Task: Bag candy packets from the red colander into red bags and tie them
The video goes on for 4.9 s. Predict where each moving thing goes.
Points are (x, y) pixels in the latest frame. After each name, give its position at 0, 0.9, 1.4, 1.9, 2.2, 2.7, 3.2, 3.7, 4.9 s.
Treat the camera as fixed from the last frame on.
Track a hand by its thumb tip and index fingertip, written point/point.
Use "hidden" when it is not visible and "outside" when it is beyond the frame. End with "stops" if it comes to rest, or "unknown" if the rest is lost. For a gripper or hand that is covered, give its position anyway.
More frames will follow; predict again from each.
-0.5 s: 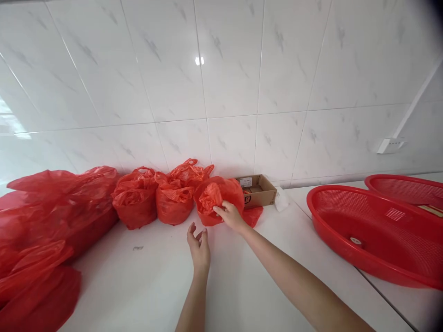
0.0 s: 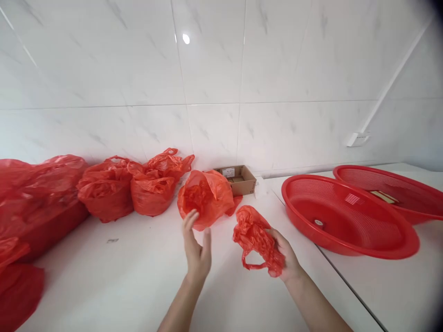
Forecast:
red plastic bag: (255, 238) (244, 258) (260, 267) (240, 276) (246, 266) (255, 253) (249, 278) (246, 295) (238, 301)
red colander: (346, 217) (346, 217) (346, 217) (346, 217) (346, 217) (346, 217) (340, 210) (330, 229) (330, 229)
red and dark candy packets: hidden hidden hidden hidden hidden hidden hidden (305, 230) (251, 266)
left hand: (209, 230)/(198, 214) (225, 253)/(239, 263) (244, 262)/(241, 250) (218, 252)/(218, 247) (203, 263)/(199, 245) (228, 250)/(231, 256) (201, 260)/(201, 257) (212, 291)/(205, 277) (212, 287)/(209, 296)
right hand: (262, 226)/(256, 231) (264, 255)/(265, 259) (265, 273)/(262, 275) (267, 321)/outside (287, 282)/(302, 295) (267, 277)/(266, 282) (325, 241)/(320, 223) (300, 225)/(295, 204) (253, 270)/(241, 265)

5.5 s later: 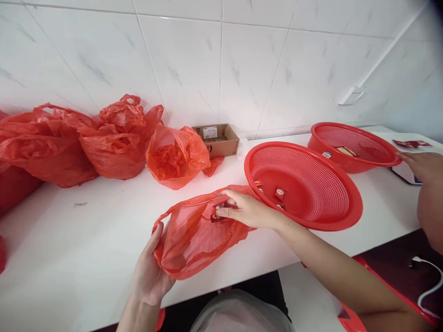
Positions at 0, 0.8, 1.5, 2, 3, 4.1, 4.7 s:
red plastic bag: (201, 232) (205, 239) (208, 243) (206, 243) (194, 245) (202, 246) (202, 246)
red and dark candy packets: (221, 211) (218, 221) stops
red and white candy packets: (260, 186) (260, 192) (201, 253) stops
red and white candy packets: (280, 198) (280, 198) (282, 204) (284, 206) (206, 256) stops
red and yellow candy packet: hidden hidden hidden (253, 181) (253, 181) hidden (215, 250)
left hand: (167, 229)/(166, 230) (169, 234)/(160, 219) (169, 243)/(172, 259) (165, 240)/(169, 229) (151, 239)/(157, 230) (151, 245)/(155, 238) (149, 244)/(154, 237)
right hand: (219, 211)/(215, 199) (263, 196)/(254, 191) (236, 189)/(230, 180) (280, 211)/(272, 203) (215, 206)/(208, 210) unknown

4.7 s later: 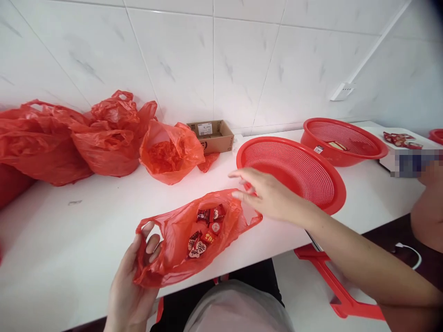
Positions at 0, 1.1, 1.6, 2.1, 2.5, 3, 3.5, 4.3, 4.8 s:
red plastic bag: (197, 236) (261, 220) (236, 217) (226, 236) (232, 271) (213, 240) (194, 219) (183, 216) (185, 209)
left hand: (145, 235)/(150, 229) (228, 291)/(221, 239) unknown
right hand: (234, 196)/(226, 178) (288, 129)/(287, 123) (286, 140)/(284, 137) (288, 147)/(279, 111) unknown

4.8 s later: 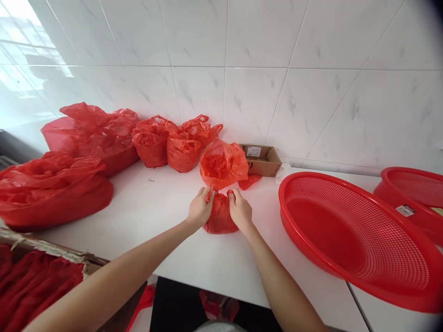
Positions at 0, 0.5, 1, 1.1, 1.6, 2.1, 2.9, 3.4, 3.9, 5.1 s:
red plastic bag: (220, 214) (222, 214) (220, 216) (221, 215) (221, 216) (220, 218) (214, 217) (221, 217) (155, 179) (151, 180)
red colander with white sticker: (415, 198) (415, 198) (415, 198) (415, 198) (415, 198) (415, 198) (415, 198) (415, 198) (415, 198) outside
left hand: (212, 192)/(215, 195) (215, 197)/(213, 198) (208, 200)/(212, 200) (206, 203)/(211, 200) (200, 208)/(209, 204) (199, 212)/(209, 208) (176, 208)/(178, 219) (216, 210)/(218, 205) (151, 170)/(155, 169) unknown
right hand: (232, 193)/(228, 194) (236, 197)/(233, 197) (244, 201)/(238, 197) (243, 201)/(237, 198) (242, 202)/(237, 199) (241, 204)/(235, 200) (247, 198)/(243, 196) (246, 196)/(244, 196) (244, 196)/(243, 197) (430, 194)/(439, 209)

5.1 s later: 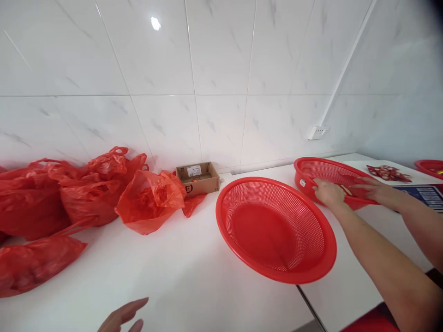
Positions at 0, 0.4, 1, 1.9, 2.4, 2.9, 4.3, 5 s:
red plastic bag: hidden hidden hidden (142, 208) (124, 221) (131, 299) (142, 316) (157, 313)
open orange-red bag of spare bags: (150, 200) (150, 200) (150, 200) (150, 200) (136, 222) stops
red colander with white sticker: (334, 182) (285, 153) (212, 240) (266, 223) stops
small red candy packet: hidden hidden (207, 235) (262, 210) stops
right hand: (309, 176)/(316, 185) (291, 174)/(287, 165) (241, 268)/(217, 277) (138, 221)/(142, 215) (146, 208)/(144, 214) (202, 257)/(219, 257) (176, 327)/(159, 301) (167, 304)/(137, 294)

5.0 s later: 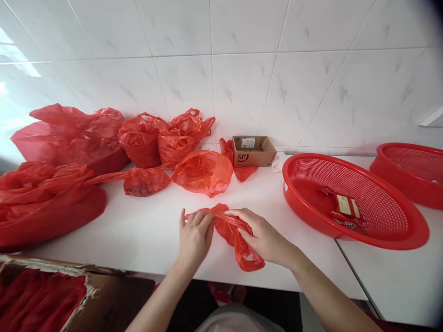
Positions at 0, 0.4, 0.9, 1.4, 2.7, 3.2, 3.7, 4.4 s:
red plastic bag: (232, 232) (244, 214) (241, 210) (242, 219) (230, 229) (263, 265) (276, 284) (260, 243)
left hand: (211, 222)/(217, 220) (178, 213)/(185, 200) (225, 238)/(226, 244) (234, 248)/(234, 252) (195, 222)/(199, 219) (214, 248)/(228, 232) (222, 249)/(227, 231) (228, 237)/(226, 218)
right hand: (243, 229)/(224, 215) (278, 220)/(257, 210) (266, 213)/(252, 196) (266, 206)/(257, 188) (253, 256)/(240, 230) unknown

